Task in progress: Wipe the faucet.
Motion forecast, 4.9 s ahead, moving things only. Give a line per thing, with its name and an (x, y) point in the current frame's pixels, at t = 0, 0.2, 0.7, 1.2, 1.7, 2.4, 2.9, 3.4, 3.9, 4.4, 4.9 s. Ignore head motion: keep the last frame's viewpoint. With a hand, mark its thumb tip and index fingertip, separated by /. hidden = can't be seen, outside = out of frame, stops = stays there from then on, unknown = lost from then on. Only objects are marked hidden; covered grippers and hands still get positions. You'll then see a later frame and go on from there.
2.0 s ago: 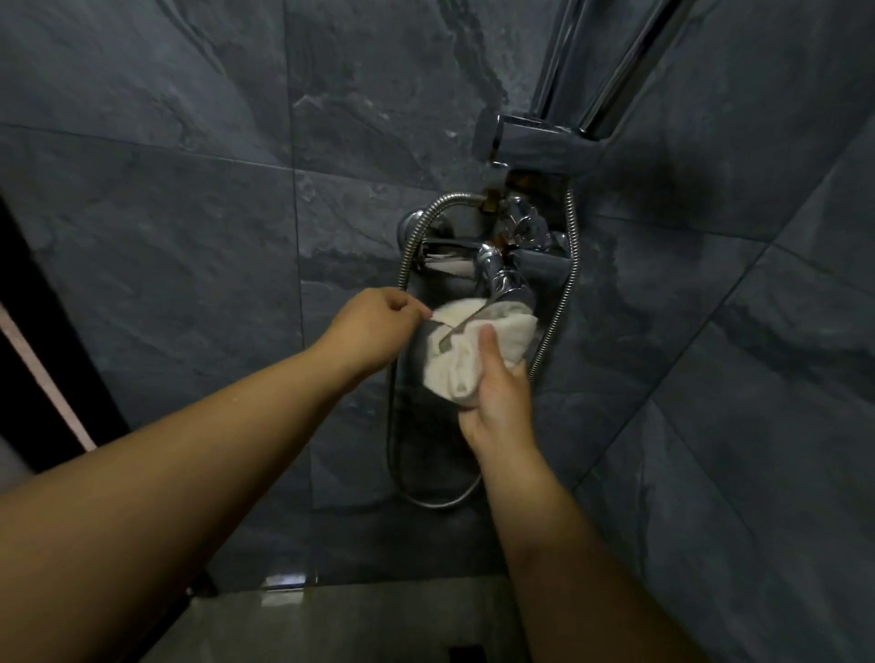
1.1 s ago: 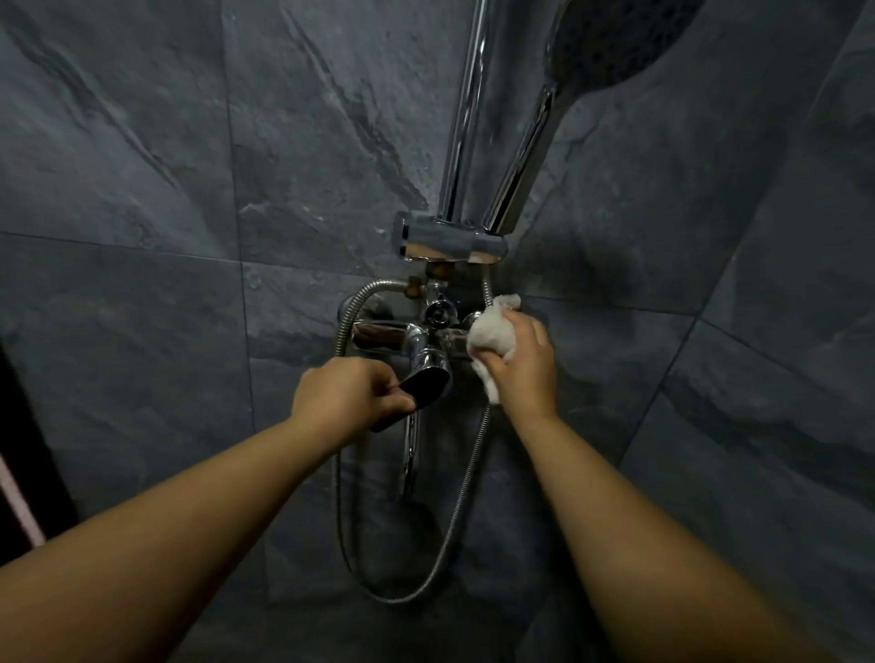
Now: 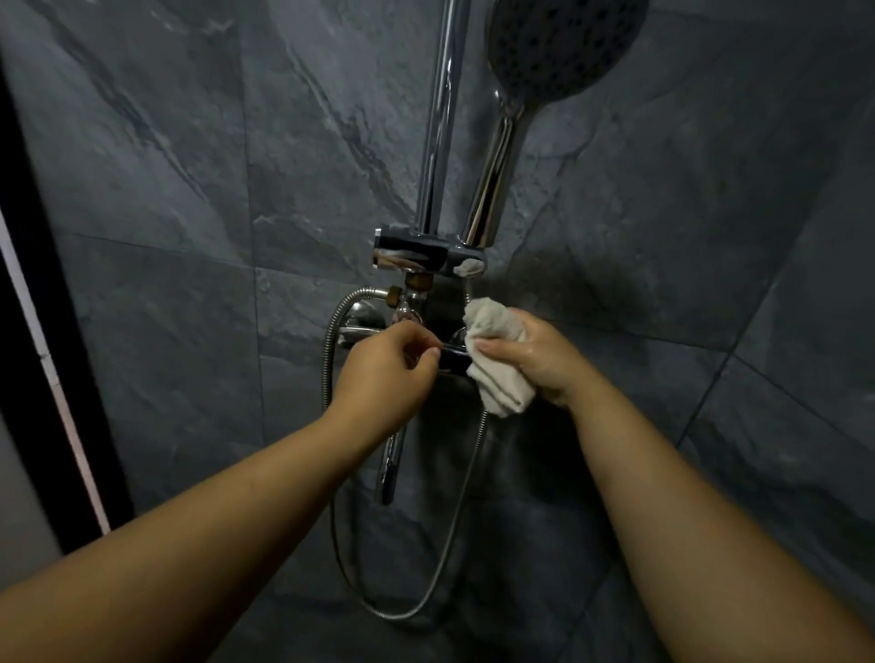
white cloth: (498, 358) (507, 353) (504, 281) (486, 364) (464, 391) (468, 340) (509, 367) (478, 376) (480, 376) (471, 347) (470, 343)
metal shower hose: (396, 615) (396, 615) (407, 517) (417, 520) (356, 521) (334, 486) (351, 513) (318, 520) (352, 506) (336, 513) (348, 494)
chrome handheld shower head: (526, 98) (526, 98) (531, 82) (441, 210) stops
left hand: (437, 344)/(443, 341) (403, 305)/(407, 291) (397, 293)/(400, 277) (443, 369)/(418, 347) (399, 354)/(397, 333) (383, 356)/(395, 334) (430, 381)/(392, 338) (423, 371)/(392, 333) (422, 369)/(391, 334) (422, 370)/(393, 334) (426, 377)/(395, 341)
right hand: (475, 347)/(476, 326) (479, 338)/(478, 319) (514, 248)/(497, 255) (493, 340)/(459, 329) (479, 371)/(448, 351) (441, 384)/(441, 332) (498, 373)/(513, 330) (482, 391)/(469, 358) (488, 349)/(494, 352) (461, 344)/(460, 324) (433, 372)/(431, 354)

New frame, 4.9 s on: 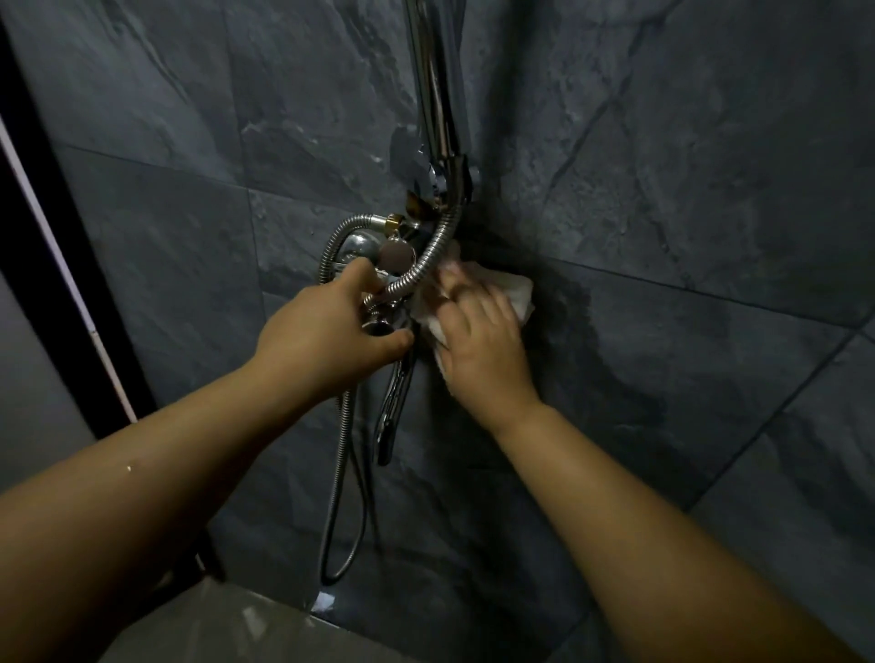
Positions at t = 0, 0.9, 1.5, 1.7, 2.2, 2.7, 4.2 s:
white cloth: (485, 294) (396, 364) (399, 376) (417, 350) (377, 357) (367, 341) (424, 435)
metal shower hose: (342, 451) (335, 469) (326, 466) (314, 447) (302, 440) (302, 440) (328, 467)
left hand: (419, 331)/(388, 284) (389, 316)/(388, 289) (389, 319)/(388, 296) (385, 321)/(389, 293) (302, 333)/(340, 316) (329, 329)/(350, 319) (342, 379)/(360, 320)
right hand: (437, 326)/(437, 305) (412, 327)/(428, 299) (405, 346)/(422, 316) (422, 320)/(438, 294) (390, 333)/(420, 305) (363, 336)/(372, 295) (411, 409)/(403, 404)

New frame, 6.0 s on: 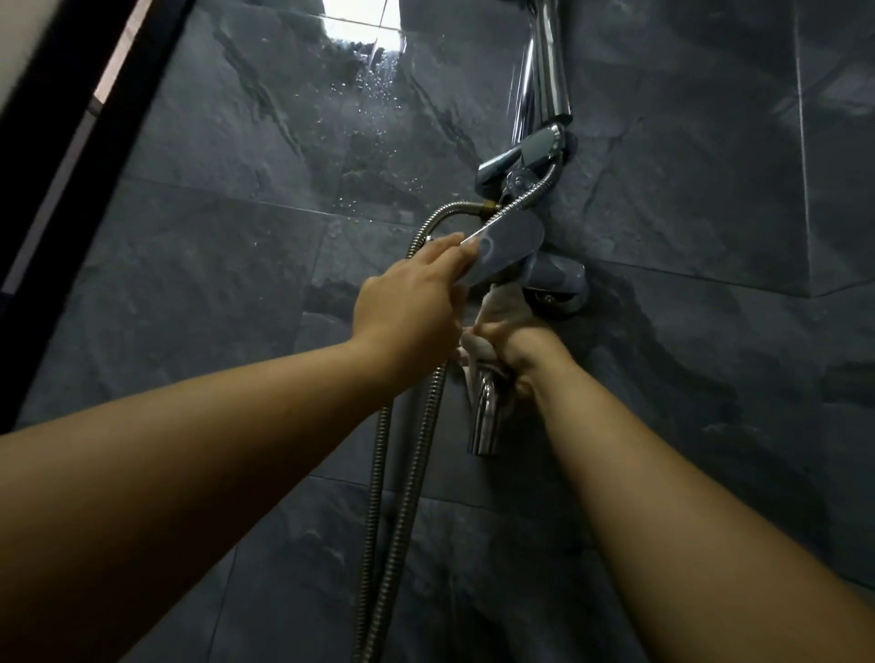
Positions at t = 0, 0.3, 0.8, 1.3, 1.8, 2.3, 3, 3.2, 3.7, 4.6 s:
white cloth: (492, 328) (489, 360) (503, 445) (470, 352) (468, 331) (479, 385) (491, 334) (492, 340) (486, 437) (595, 394)
metal shower hose: (421, 451) (415, 471) (417, 470) (422, 447) (408, 431) (423, 440) (422, 442) (418, 463) (413, 483) (425, 447)
right hand: (466, 332)/(471, 325) (468, 362)/(473, 372) (489, 483)/(506, 394) (449, 348)/(452, 328) (455, 317)/(464, 318) (474, 419)/(459, 399) (473, 304)/(476, 304) (473, 300)/(477, 308) (465, 379)/(448, 386) (599, 317)/(602, 362)

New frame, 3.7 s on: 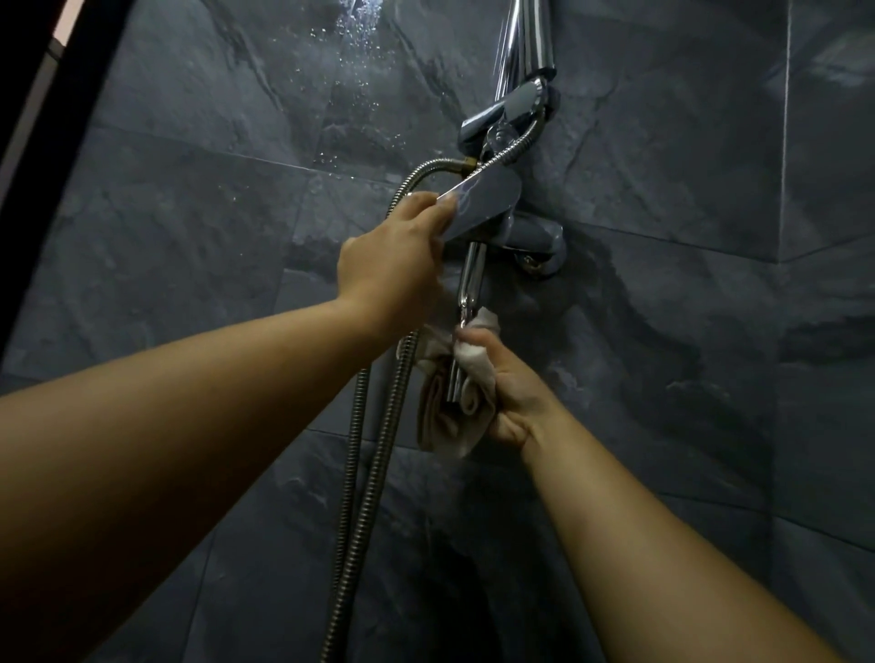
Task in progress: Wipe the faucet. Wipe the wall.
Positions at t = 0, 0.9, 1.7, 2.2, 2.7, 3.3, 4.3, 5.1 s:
white cloth: (461, 387) (567, 349) (569, 214) (591, 241) (537, 234) (541, 320) (708, 86) outside
metal shower hose: (388, 424) (402, 395) (406, 367) (415, 293) (412, 239) (416, 223) (458, 10) hidden
left hand: (433, 240)/(454, 186) (439, 231)/(453, 185) (490, 199)/(469, 157) (490, 168)/(462, 191) (488, 170)/(460, 203) (491, 168)/(474, 197) (652, 11)/(636, 39) outside
right hand: (441, 331)/(426, 339) (572, 274)/(576, 320) (573, 180)/(593, 183) (581, 219)/(595, 217) (523, 207)/(515, 216) (559, 295)/(545, 320) (694, 68)/(704, 57) outside

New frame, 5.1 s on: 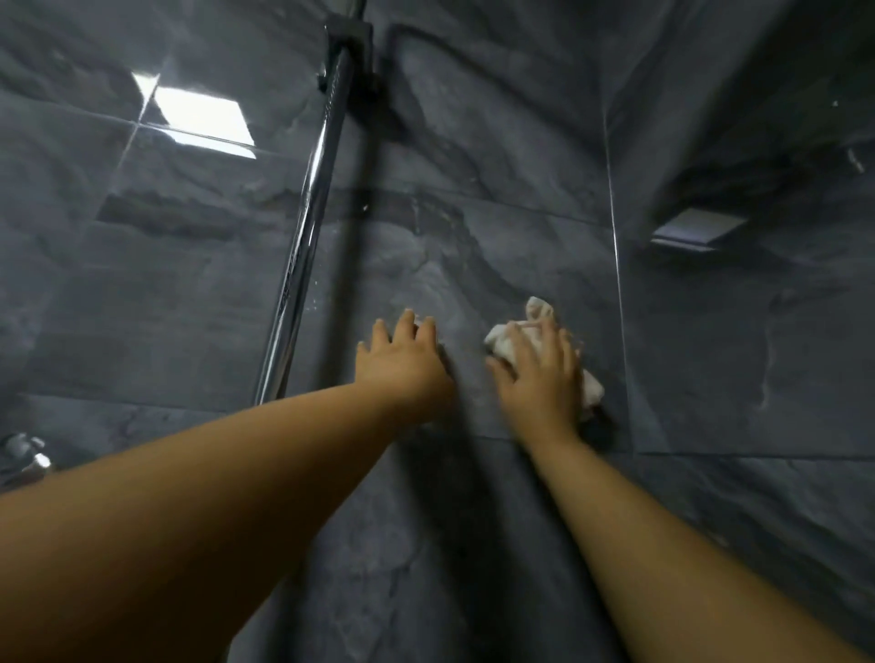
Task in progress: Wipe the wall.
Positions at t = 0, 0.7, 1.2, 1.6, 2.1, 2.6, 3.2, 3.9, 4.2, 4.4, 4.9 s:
white cloth: (536, 344) (499, 240) (462, 177) (416, 151) (389, 137) (510, 158) (451, 181) (361, 142) (354, 251) (366, 195) (377, 242)
left hand: (449, 369)/(427, 307) (438, 236)/(432, 191) (425, 218)/(417, 174) (426, 221)/(427, 198) (418, 230)/(426, 209) (461, 226)/(435, 193) (418, 203)/(415, 174) (332, 193)/(326, 155) (319, 194)/(317, 164) (314, 207)/(314, 182) (308, 239)/(311, 198)
right hand: (496, 356)/(510, 329) (508, 239)/(498, 215) (462, 193)/(459, 156) (413, 139)/(407, 142) (384, 144)/(385, 122) (479, 164)/(504, 150) (452, 187)/(451, 151) (356, 152)/(360, 130) (352, 253)/(337, 223) (356, 202)/(354, 170) (366, 254)/(368, 222)

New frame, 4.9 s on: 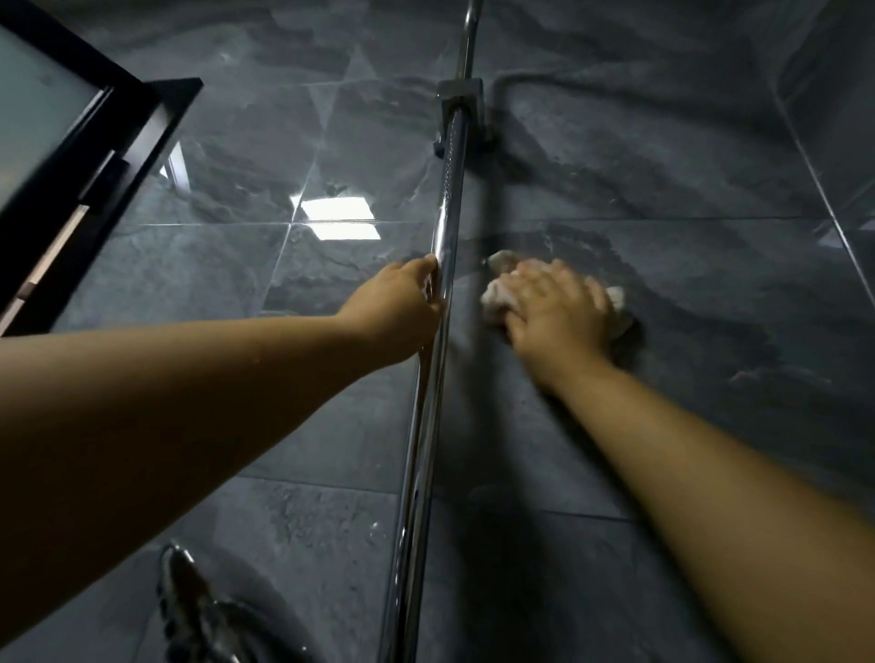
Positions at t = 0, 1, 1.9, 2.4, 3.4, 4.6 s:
white cloth: (513, 290) (538, 424) (707, 423) (612, 276) (586, 173) (862, 611)
left hand: (443, 296)/(442, 254) (481, 326)/(452, 290) (650, 365)/(625, 317) (597, 300)/(572, 253) (608, 265)/(608, 247) (709, 606)/(650, 504)
right hand: (503, 304)/(500, 270) (541, 464)/(522, 411) (711, 470)/(695, 409) (613, 290)/(610, 252) (573, 186)/(573, 172) (859, 657)/(833, 576)

